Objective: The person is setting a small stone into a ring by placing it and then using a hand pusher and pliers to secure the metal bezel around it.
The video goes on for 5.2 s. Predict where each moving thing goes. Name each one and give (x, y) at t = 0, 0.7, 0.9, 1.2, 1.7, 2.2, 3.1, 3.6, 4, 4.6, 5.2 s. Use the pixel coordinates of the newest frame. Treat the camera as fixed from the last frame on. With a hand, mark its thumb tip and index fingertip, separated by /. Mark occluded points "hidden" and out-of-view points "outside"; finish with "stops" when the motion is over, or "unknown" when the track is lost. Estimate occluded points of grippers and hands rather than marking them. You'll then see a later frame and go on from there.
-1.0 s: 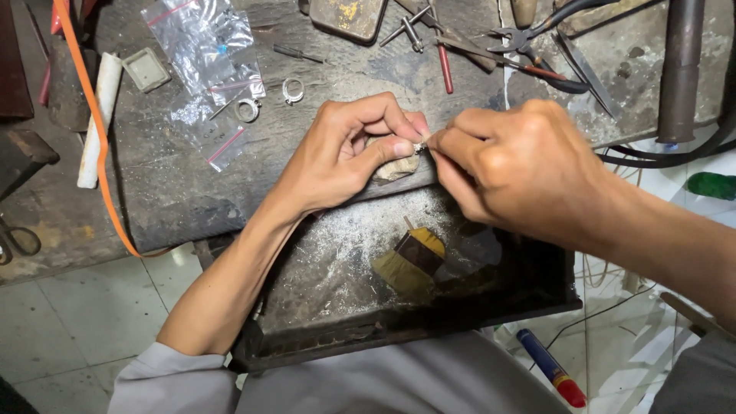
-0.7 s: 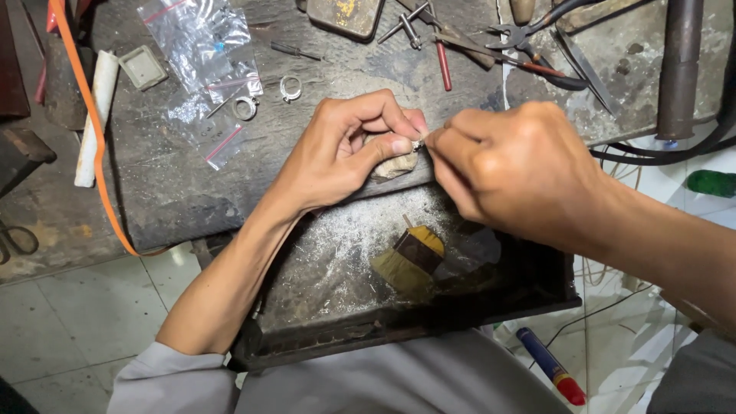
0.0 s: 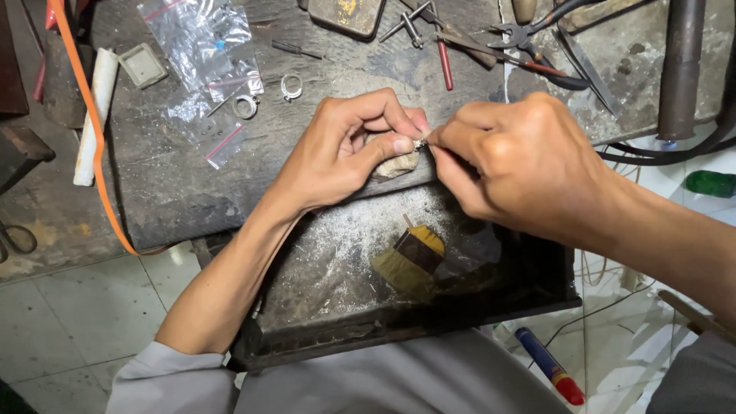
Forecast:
silver ring with bezel setting: (417, 144) (414, 144) (414, 144) (415, 142) (417, 139) (417, 135) (421, 143) (422, 141) (422, 144) (425, 140) (409, 125)
hand pusher with dark wooden handle: hidden hidden hidden hidden (484, 119) (478, 122) (469, 127) (470, 127) (467, 127) (461, 127) (511, 73)
left hand: (413, 143)/(412, 142) (411, 141)/(407, 143) (412, 141)/(408, 139) (404, 139)/(398, 146) (409, 137)/(415, 128) (411, 137)/(411, 127) (429, 156)/(414, 125) (432, 157)/(415, 119) (432, 159)/(418, 121) (440, 156)/(425, 112) (421, 145)/(401, 100)
right hand: (438, 147)/(445, 147) (450, 129)/(462, 152) (458, 133)/(470, 172) (441, 135)/(460, 166) (433, 133)/(433, 121) (434, 135)/(433, 121) (435, 136)/(433, 134) (436, 136)/(433, 133) (435, 136)/(434, 136) (434, 138)/(434, 137) (465, 73)/(462, 58)

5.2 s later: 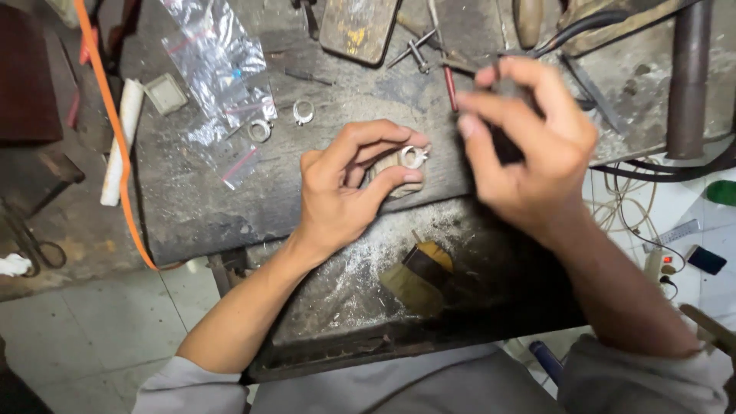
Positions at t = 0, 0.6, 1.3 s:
silver ring with bezel setting: (413, 156) (387, 147) (388, 147)
hand pusher with dark wooden handle: (506, 113) outside outside
left hand: (424, 175)/(404, 134) (393, 164)/(382, 150) (398, 162)/(391, 149)
right hand: (465, 108)/(462, 95) (475, 4)/outside outside

